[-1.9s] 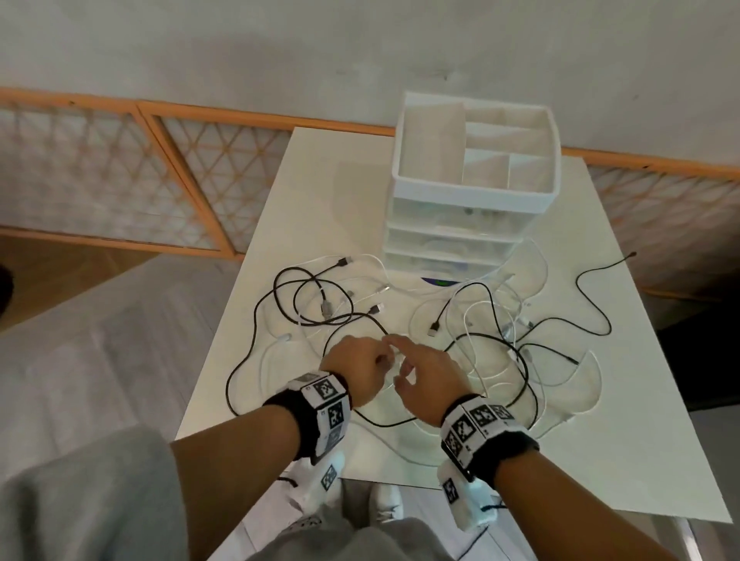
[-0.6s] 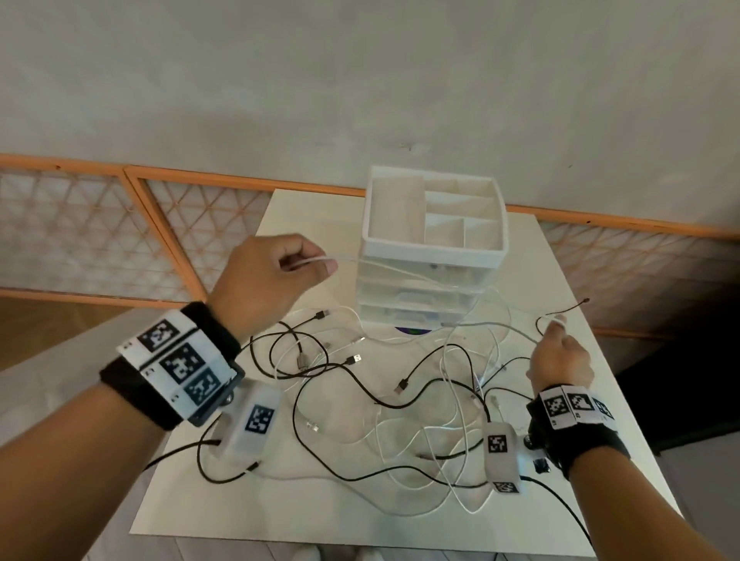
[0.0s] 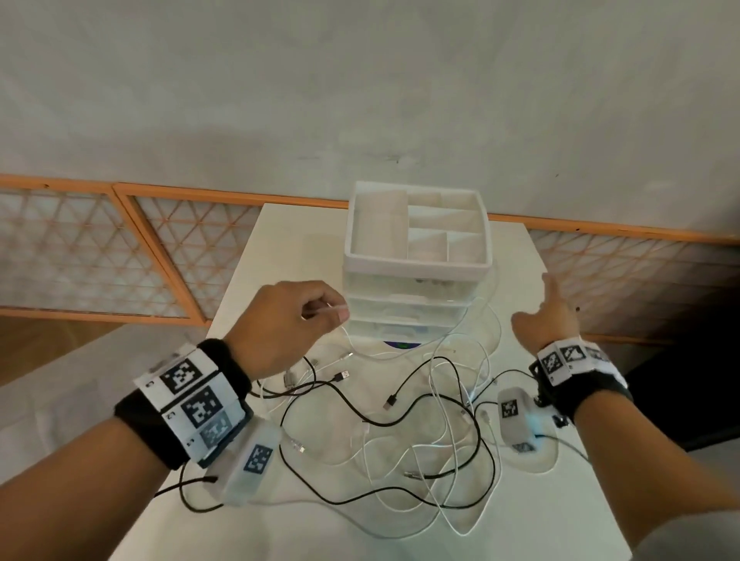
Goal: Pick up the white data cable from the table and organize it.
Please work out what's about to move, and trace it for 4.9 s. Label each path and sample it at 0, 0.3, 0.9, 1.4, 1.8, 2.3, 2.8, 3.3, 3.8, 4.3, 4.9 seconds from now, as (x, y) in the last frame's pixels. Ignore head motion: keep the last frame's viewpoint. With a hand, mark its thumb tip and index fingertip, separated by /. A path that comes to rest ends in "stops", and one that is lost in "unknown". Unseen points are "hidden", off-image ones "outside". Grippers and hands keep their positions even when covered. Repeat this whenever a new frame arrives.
white data cable: (399, 353) (400, 355) (377, 373) (397, 351) (328, 344) (317, 330) (320, 326) (337, 287) (363, 242) (323, 256) (425, 153)
left hand: (346, 311)/(347, 315) (392, 362)/(392, 364) (263, 365)/(250, 397) (253, 342)/(259, 368) (244, 363)/(256, 382) (233, 370)/(245, 386) (302, 320)/(307, 347) (322, 294)/(314, 315) (300, 133)/(264, 197) (211, 234)/(231, 269) (395, 294)/(405, 320)
right hand: (521, 319)/(540, 270) (402, 354)/(407, 366) (469, 405)/(474, 368) (493, 322)/(527, 299) (364, 434)/(364, 405) (292, 437)/(301, 431) (332, 328)/(344, 361) (331, 330)/(342, 313) (396, 343)/(407, 362) (448, 298)/(475, 313) (536, 97)/(512, 125)

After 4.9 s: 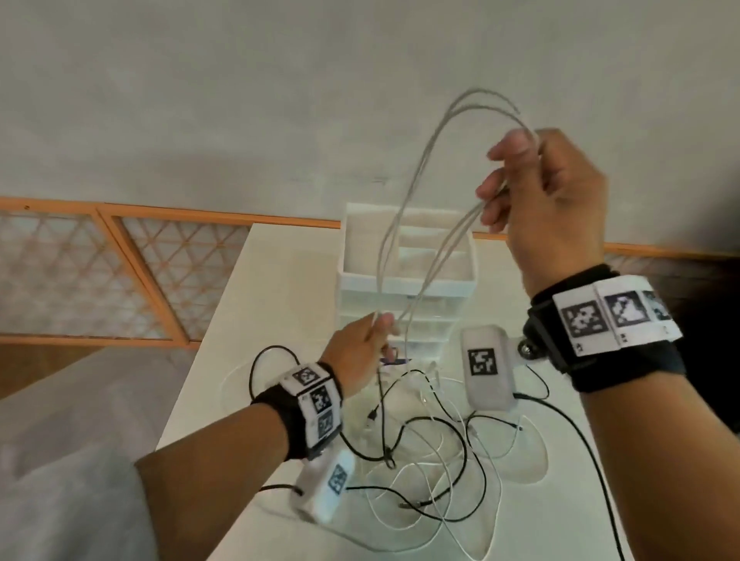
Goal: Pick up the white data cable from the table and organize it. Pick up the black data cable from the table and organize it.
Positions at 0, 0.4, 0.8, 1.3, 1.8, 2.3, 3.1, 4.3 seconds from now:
white data cable: (416, 179) (407, 254) (408, 238) (471, 233) (459, 200) (422, 260) (388, 360) (373, 340)
black data cable: hidden hidden hidden hidden hidden hidden (394, 370) (409, 266)
left hand: (388, 311)/(399, 335) (269, 308)/(274, 334) (317, 243)/(334, 277) (389, 334)/(391, 367) (353, 292)/(338, 324) (375, 317)/(332, 344) (310, 354)/(299, 389) (299, 294)/(285, 329)
right hand: (516, 134)/(495, 157) (551, 190)/(545, 202) (525, 232)/(503, 256) (584, 176)/(569, 164) (562, 137)/(575, 110) (452, 332)/(471, 275) (444, 445)/(432, 435) (506, 243)/(502, 274)

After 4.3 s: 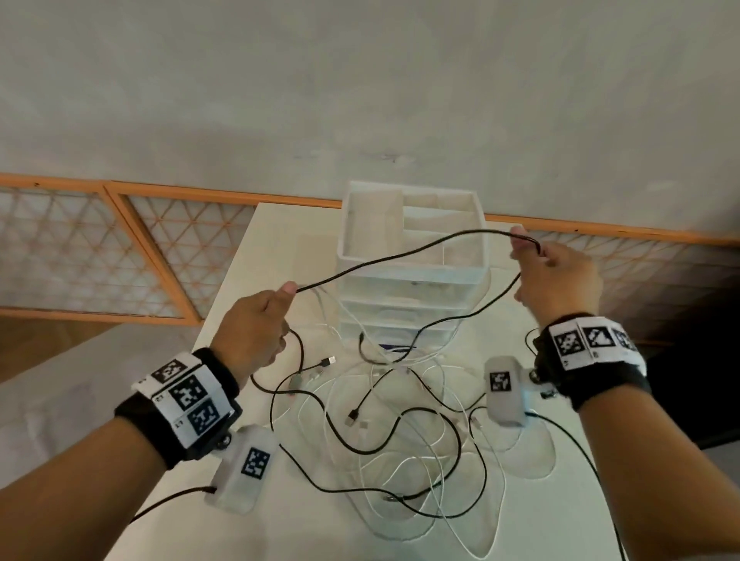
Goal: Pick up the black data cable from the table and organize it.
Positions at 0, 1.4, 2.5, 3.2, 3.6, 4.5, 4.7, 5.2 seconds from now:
white data cable: (370, 330) (394, 348) (409, 360) (409, 318) (425, 337) (403, 333) (399, 329) (399, 328)
black data cable: (410, 251) (398, 254) (380, 342) (396, 274) (436, 301) (409, 298) (405, 299) (400, 310)
thin black data cable: (462, 408) (462, 408) (497, 385) (457, 303) (488, 234) (495, 246) (490, 243) (448, 329)
left hand: (292, 279)/(277, 316) (322, 290)/(305, 327) (306, 363)/(297, 395) (349, 290)/(354, 312) (377, 312)/(382, 339) (343, 309)/(328, 336) (331, 313)/(324, 341) (343, 335)/(314, 344)
right hand: (519, 226)/(514, 261) (517, 313)/(510, 277) (433, 407)/(431, 399) (452, 305)/(441, 301) (495, 233)/(497, 233) (558, 173)/(547, 182) (543, 180)/(542, 184) (513, 335)/(518, 294)

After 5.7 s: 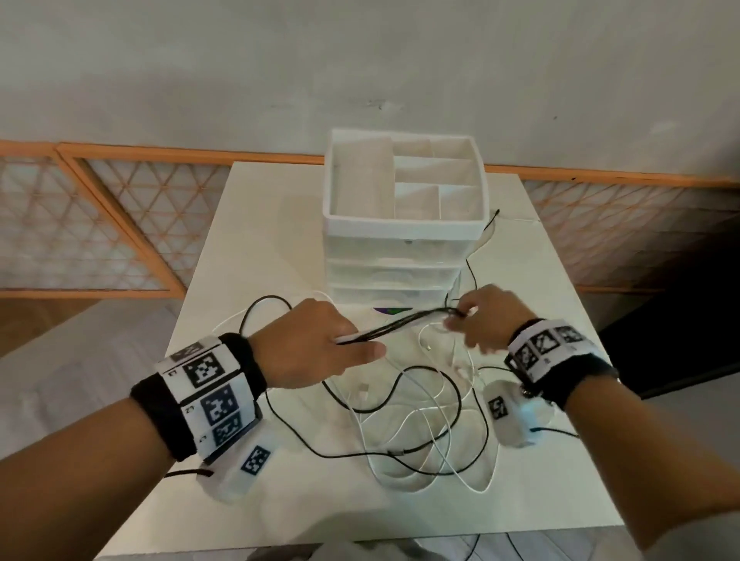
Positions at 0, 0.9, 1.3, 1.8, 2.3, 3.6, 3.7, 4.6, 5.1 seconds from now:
black data cable: (399, 323) (387, 289) (422, 295) (425, 264) (411, 279) (390, 281) (398, 276) (391, 282) (391, 277)
thin black data cable: (445, 310) (432, 307) (452, 310) (440, 288) (465, 287) (450, 309) (460, 295) (451, 299) hidden
thick black data cable: (370, 411) (366, 400) (410, 293) (428, 322) (466, 263) (445, 282) (454, 261) (445, 258) (438, 264)
left hand: (383, 342)/(329, 361) (340, 326)/(341, 350) (378, 337)/(380, 355) (393, 298)/(396, 316) (353, 334)/(348, 353) (331, 301)/(330, 326) (331, 306)/(330, 328) (312, 310)/(308, 339) (311, 283)/(306, 313)
right hand: (445, 319)/(455, 327) (399, 363)/(399, 361) (462, 234)/(455, 237) (437, 333)/(431, 299) (576, 203)/(566, 185) (562, 182)/(521, 212) (575, 126)/(534, 147) (535, 177)/(529, 207) (496, 230)/(502, 198)

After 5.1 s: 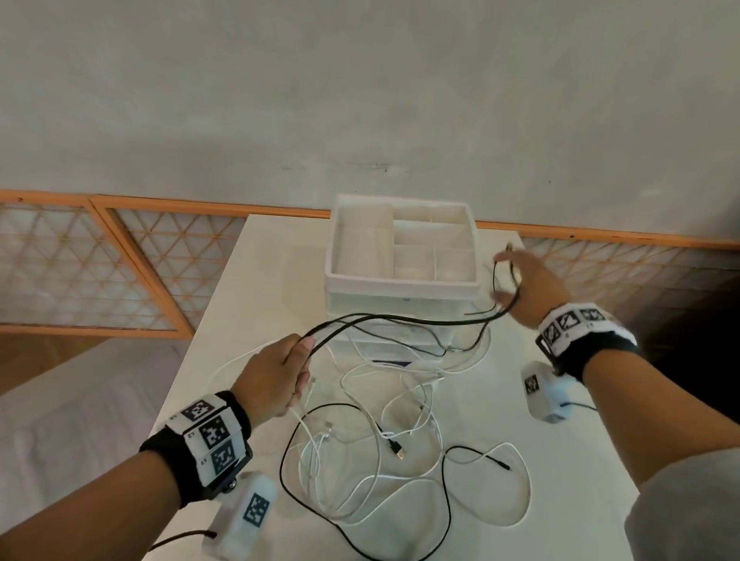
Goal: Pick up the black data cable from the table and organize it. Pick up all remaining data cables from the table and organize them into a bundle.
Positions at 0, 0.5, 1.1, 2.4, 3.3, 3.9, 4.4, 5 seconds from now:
black data cable: (387, 335) (398, 323) (407, 332) (387, 298) hidden hidden hidden hidden
thick black data cable: (434, 323) (385, 357) (399, 319) (384, 343) hidden hidden hidden hidden
bundle of black and white cables: hidden hidden hidden hidden (411, 386) (400, 363) (364, 285) (365, 351)
left hand: (310, 339)/(304, 368) (350, 345)/(349, 374) (357, 323)/(355, 355) (310, 304)/(318, 326) (333, 428)/(332, 450) (334, 374)/(338, 391) (344, 294)/(358, 308) (308, 349)/(303, 367)
right hand: (490, 290)/(496, 260) (390, 355)/(389, 365) (437, 337)/(452, 361) (523, 341)/(496, 303) (469, 389)/(473, 343) (463, 313)/(456, 306) (378, 348)/(380, 321) (497, 310)/(497, 272)

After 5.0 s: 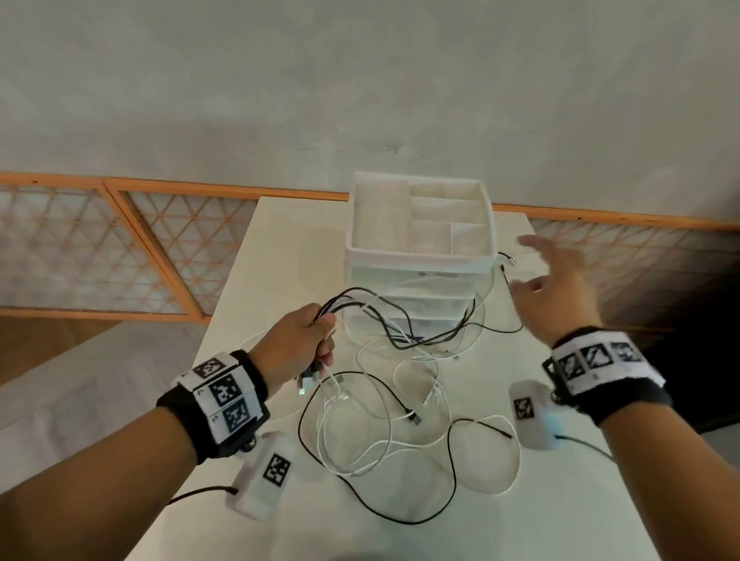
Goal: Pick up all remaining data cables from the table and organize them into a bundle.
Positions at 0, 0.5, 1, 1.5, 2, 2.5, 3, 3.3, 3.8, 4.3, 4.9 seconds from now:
bundle of black and white cables: (387, 318) (388, 323) (390, 315) (385, 306) (363, 321) (413, 354) (399, 343) (372, 325) (385, 332) (390, 342) (399, 332)
left hand: (333, 317)/(329, 332) (339, 326)/(335, 342) (332, 316)/(332, 333) (370, 324)/(367, 342) (357, 330)/(355, 351) (348, 362)/(327, 391) (331, 353)/(321, 385) (376, 331)/(372, 356) (328, 320)/(319, 346) (334, 338)/(318, 362) (334, 323)/(325, 344)
right hand: (513, 279)/(514, 243) (512, 213)/(503, 221) (511, 195)/(530, 175) (387, 335)/(380, 312) (359, 371)/(359, 370) (458, 356)/(478, 358) (412, 432)/(379, 412) (388, 354)/(388, 357) (530, 195)/(526, 209) (562, 220)/(549, 225) (497, 312)/(499, 274)

